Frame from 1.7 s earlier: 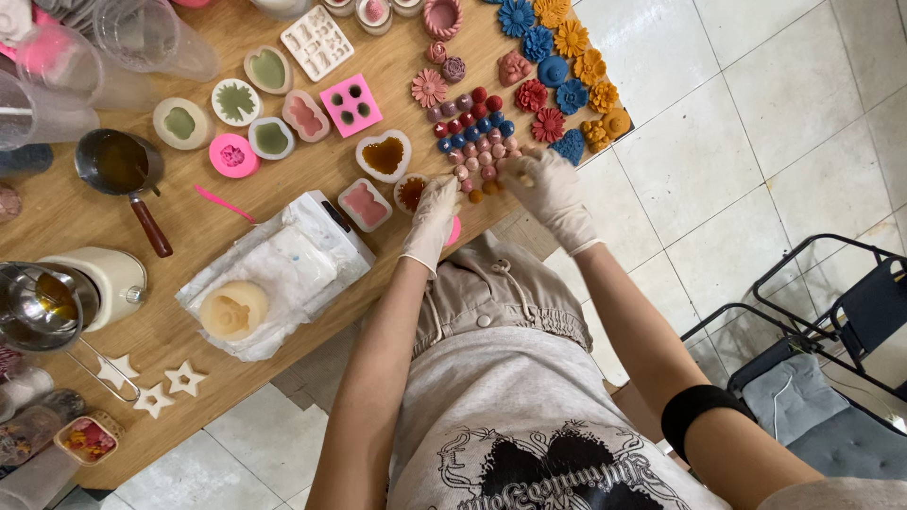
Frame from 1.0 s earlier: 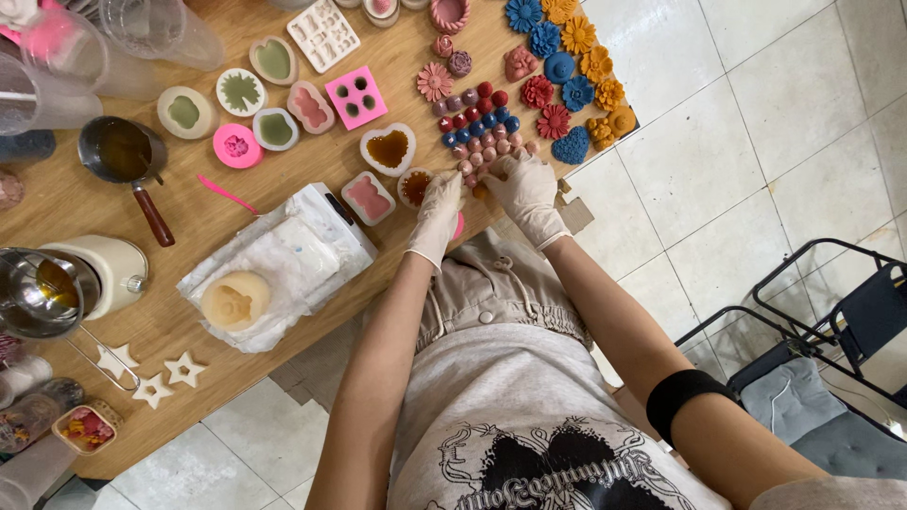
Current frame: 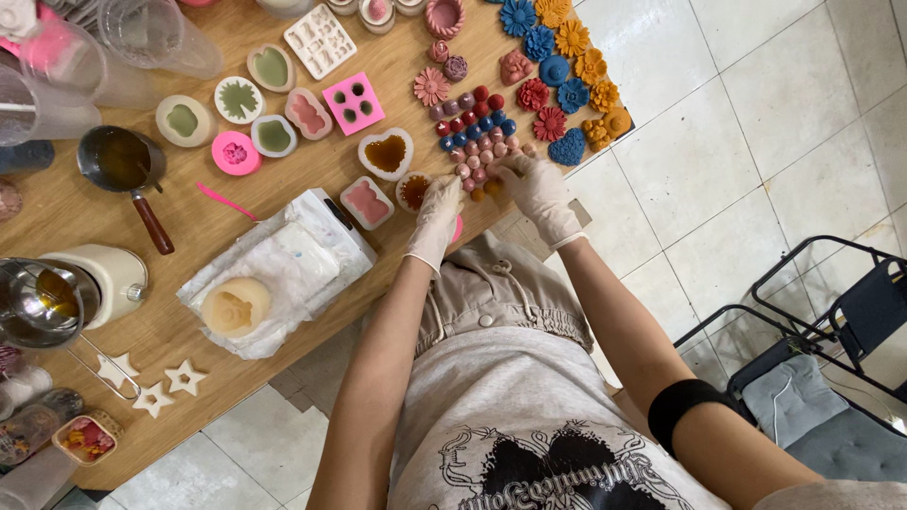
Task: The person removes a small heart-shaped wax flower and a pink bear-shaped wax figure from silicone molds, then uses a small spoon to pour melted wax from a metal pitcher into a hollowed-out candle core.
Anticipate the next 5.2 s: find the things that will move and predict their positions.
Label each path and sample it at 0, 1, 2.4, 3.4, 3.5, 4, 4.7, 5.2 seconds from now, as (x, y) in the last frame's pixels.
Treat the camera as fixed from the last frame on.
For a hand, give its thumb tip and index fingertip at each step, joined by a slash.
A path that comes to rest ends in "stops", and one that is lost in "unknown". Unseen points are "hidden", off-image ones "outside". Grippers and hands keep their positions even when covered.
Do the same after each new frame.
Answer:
left hand: (458, 176)/(462, 177) (458, 179)/(463, 181) (464, 186)/(466, 189) (473, 183)/(473, 194) (473, 182)/(477, 190) (466, 176)/(469, 181) (539, 257)/(507, 254) (470, 310)/(450, 280)
right hand: (502, 171)/(499, 166) (532, 158)/(528, 149) (523, 179)/(522, 174) (524, 180)/(524, 177) (525, 183)/(524, 179) (527, 174)/(524, 172) (544, 110)/(536, 87) (512, 93)/(500, 72)

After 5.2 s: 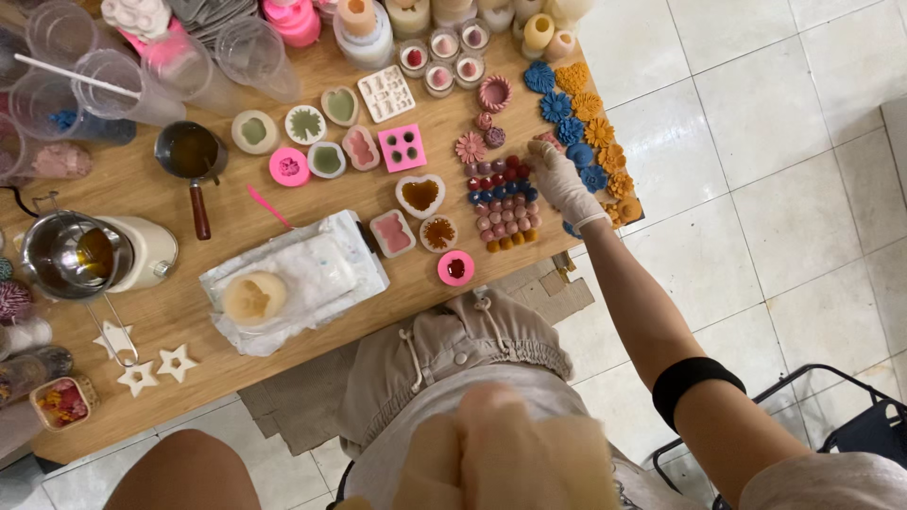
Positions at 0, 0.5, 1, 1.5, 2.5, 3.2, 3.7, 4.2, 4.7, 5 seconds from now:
left hand: (458, 347)/(444, 317) (413, 294)/(424, 270) (449, 218)/(458, 216) (462, 204)/(465, 209) (480, 207)/(463, 190) (482, 190)/(471, 183) (491, 249)/(479, 222) (449, 255)/(449, 226) (426, 246)/(434, 213) (422, 242)/(424, 215)
right hand: (533, 162)/(526, 143) (546, 220)/(542, 206) (539, 207)/(531, 194) (544, 194)/(533, 184) (553, 177)/(542, 158) (552, 161)/(541, 143) (542, 165)/(528, 152) (525, 162)/(523, 145) (490, 149)/(499, 121) (481, 152)/(487, 133)

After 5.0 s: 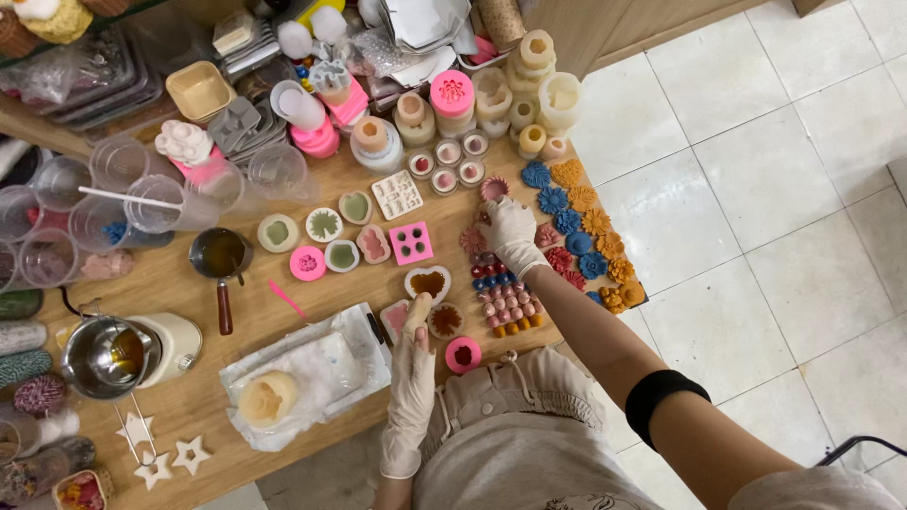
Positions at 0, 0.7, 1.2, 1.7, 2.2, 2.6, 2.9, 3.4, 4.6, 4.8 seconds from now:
pink fluted wax cup: (495, 190) (493, 197) (505, 159) (496, 147) stops
pink wax daisy: (472, 239) (472, 239) (472, 239) (472, 239) (472, 239) (460, 242) (491, 235) (512, 208) stops
small pink wax rosebud: (483, 210) (483, 210) (483, 210) (483, 210) (483, 210) (483, 210) (483, 210) (483, 210) (504, 176) hidden
left hand: (418, 330)/(422, 299) (427, 344)/(429, 318) (440, 349)/(434, 320) (436, 319)/(438, 297) (430, 339)/(423, 316) (428, 339)/(428, 311) (428, 338)/(429, 311) (420, 330)/(423, 308) stops
right hand: (481, 227)/(486, 210) (489, 212)/(501, 194) (500, 178)/(507, 162) (467, 223)/(479, 193) (461, 261)/(477, 219) (451, 259)/(470, 231) (483, 256)/(493, 238) (514, 229)/(513, 191) (501, 193)/(496, 185) (482, 241)/(480, 217)

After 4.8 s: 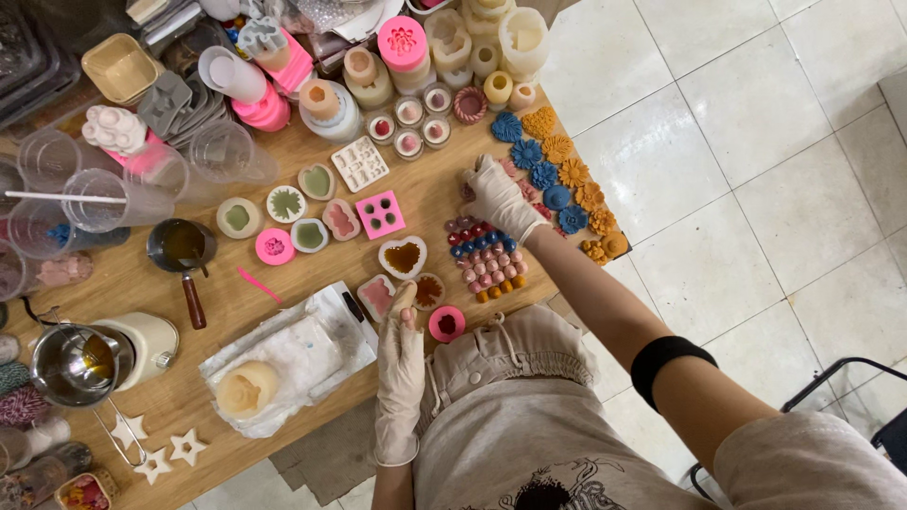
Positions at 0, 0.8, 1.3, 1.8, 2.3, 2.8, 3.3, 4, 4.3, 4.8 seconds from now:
small purple wax flower: (469, 191) (488, 142) stops
left hand: (408, 314)/(410, 289) (408, 314)/(410, 289) (402, 312)/(408, 290) (411, 320)/(410, 302) (400, 316)/(404, 290) (402, 325)/(400, 299) (436, 324)/(431, 301) (402, 393)/(402, 381) (319, 432)/(323, 416) (263, 424)/(189, 395)
right hand: (466, 206)/(463, 180) (485, 159)/(487, 128) (497, 128)/(493, 101) (482, 128)/(494, 108) (504, 122)/(508, 105) (519, 133)/(523, 130) (536, 246)/(529, 237) (471, 297)/(473, 281) (363, 327)/(356, 304) (355, 277)/(356, 249)

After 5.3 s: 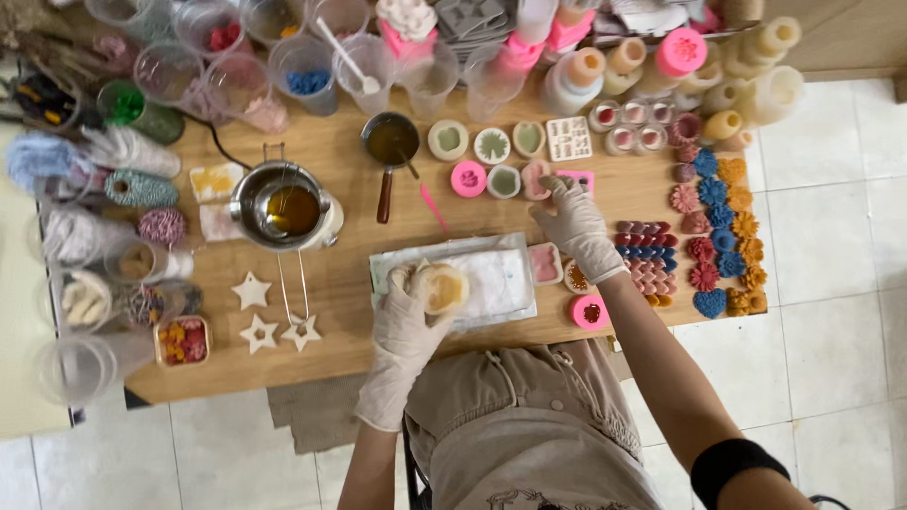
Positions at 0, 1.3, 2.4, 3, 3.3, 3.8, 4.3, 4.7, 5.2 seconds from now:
cream cylindrical silicone mold: (441, 289) (439, 292) (442, 299) (447, 287) (580, 229) (628, 176) (564, 169) (456, 202) (467, 208)
left hand: (453, 313)/(425, 262) (466, 305)/(413, 269) (267, 294)/(203, 319) (277, 296)/(213, 314) (268, 309)/(205, 320) (262, 297)/(197, 319) (274, 308)/(214, 323) (273, 311)/(213, 315) (276, 305)/(213, 310)
right hand: (534, 212)/(543, 179) (550, 248)/(560, 226) (434, 338)/(444, 266) (435, 318)/(450, 256) (557, 239)/(571, 214) (605, 183)/(639, 157) (549, 190)/(573, 144) (449, 213)/(469, 189) (532, 187)/(547, 140)

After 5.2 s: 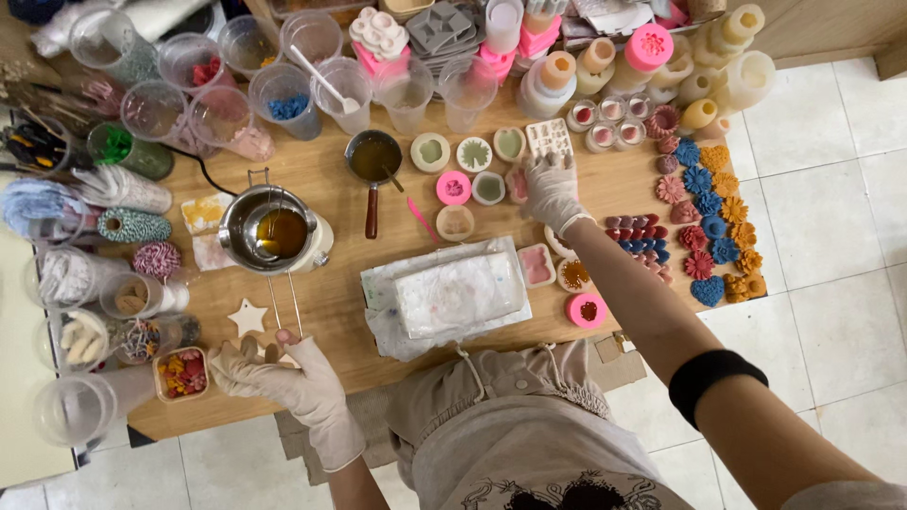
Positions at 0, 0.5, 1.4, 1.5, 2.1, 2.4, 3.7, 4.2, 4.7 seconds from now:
oval silicone mold with pink wax bear: (519, 184) (529, 197) (576, 283) (580, 285) (602, 297) (569, 292) (589, 314) (599, 285) (592, 297)
left hand: (281, 336)/(220, 345) (427, 296)/(404, 268) (593, 307)/(580, 285) (592, 309)/(580, 286) (568, 332)/(569, 279) (542, 330)/(538, 271) (554, 328)/(563, 318) (600, 333)/(577, 281) (600, 305)/(592, 288)
right hand: (521, 205)/(531, 160) (510, 209)/(530, 184) (623, 258)/(593, 252) (632, 264)/(608, 243) (664, 280)/(611, 282) (655, 283)/(609, 275) (644, 279)/(614, 273) (655, 250)/(625, 230) (645, 266)/(606, 271)

